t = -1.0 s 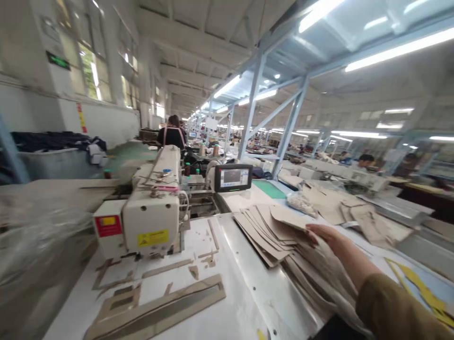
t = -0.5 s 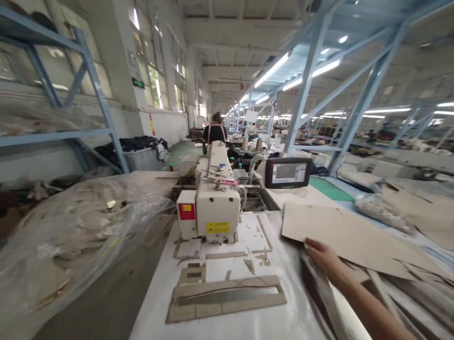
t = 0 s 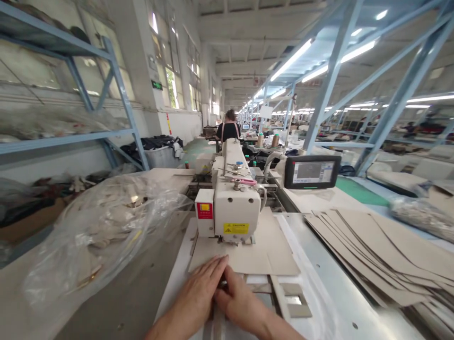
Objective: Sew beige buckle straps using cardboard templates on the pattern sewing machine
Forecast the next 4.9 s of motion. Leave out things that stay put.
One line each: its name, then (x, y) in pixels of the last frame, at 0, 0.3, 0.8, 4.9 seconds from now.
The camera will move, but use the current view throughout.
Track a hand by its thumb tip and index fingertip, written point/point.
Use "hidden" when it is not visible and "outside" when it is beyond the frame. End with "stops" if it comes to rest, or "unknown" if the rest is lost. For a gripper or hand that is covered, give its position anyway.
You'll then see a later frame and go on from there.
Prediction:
beige fabric panel with handle: (245, 250) (243, 245) (241, 238) (244, 244)
left hand: (208, 285)/(229, 262) (205, 267)/(222, 257) (212, 255)/(223, 251) unknown
right hand: (222, 289)/(213, 273) (276, 278)/(267, 257) (274, 252)/(266, 238) (260, 299)/(237, 278)

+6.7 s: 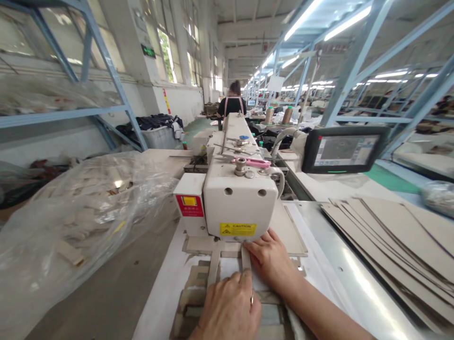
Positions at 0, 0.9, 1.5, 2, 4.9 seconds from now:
beige fabric panel with handle: hidden (431, 251) (431, 251) (431, 251) (308, 254)
beige buckle strap: (248, 269) (245, 280) (239, 287) (240, 304) hidden
left hand: (245, 291)/(251, 284) (241, 309)/(247, 302) (231, 339)/(241, 301) (189, 296)/(217, 277) unknown
right hand: (249, 249)/(244, 251) (248, 264)/(241, 253) (244, 271)/(236, 256) (246, 273)/(237, 251) (285, 304)/(268, 272)

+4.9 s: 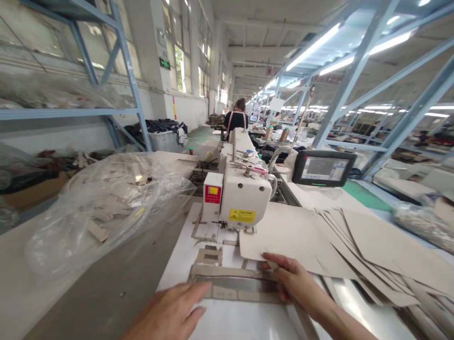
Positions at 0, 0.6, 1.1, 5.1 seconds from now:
beige fabric panel with handle: (291, 238) (247, 234) (243, 227) (240, 229)
right hand: (273, 274)/(261, 257) (281, 271)/(265, 250) (272, 246)/(264, 236) (275, 259)/(275, 241)

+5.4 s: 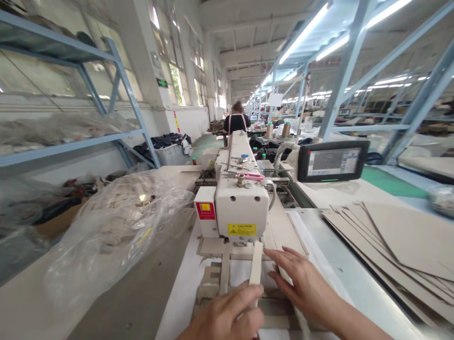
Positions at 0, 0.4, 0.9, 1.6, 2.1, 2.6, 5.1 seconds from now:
beige fabric panel with handle: (411, 238) (411, 238) (411, 238) (411, 238) (411, 238) (411, 238) (299, 242)
beige buckle strap: hidden (262, 293) (265, 296) (257, 307) (251, 312) (257, 313) hidden
right hand: (276, 271)/(264, 251) (253, 260)/(246, 255) (253, 259)/(246, 250) (254, 259)/(246, 252) (253, 263)/(243, 252) (267, 271)/(250, 255) (257, 259)/(245, 253)

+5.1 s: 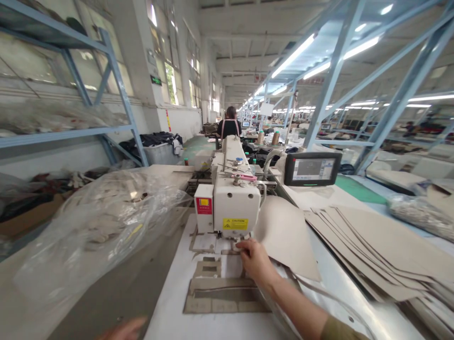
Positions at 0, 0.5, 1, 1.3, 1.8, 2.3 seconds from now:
beige fabric panel with handle: (284, 236) (276, 230) (243, 230) (238, 230) (240, 231) (240, 242)
right hand: (247, 253)/(236, 249) (258, 257)/(245, 254) (253, 273)/(241, 261) (281, 255)/(276, 238) (277, 259)/(280, 243) (284, 270)/(271, 260)

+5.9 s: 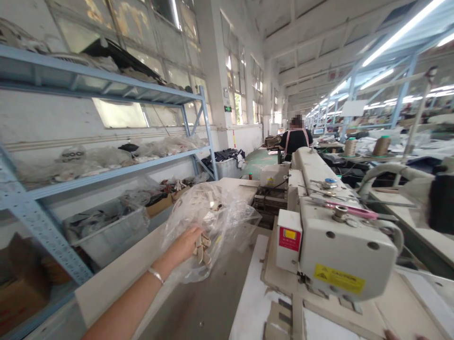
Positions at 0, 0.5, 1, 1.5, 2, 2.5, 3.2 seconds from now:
beige buckle strap: (201, 247) (210, 250) (261, 297) outside outside outside outside

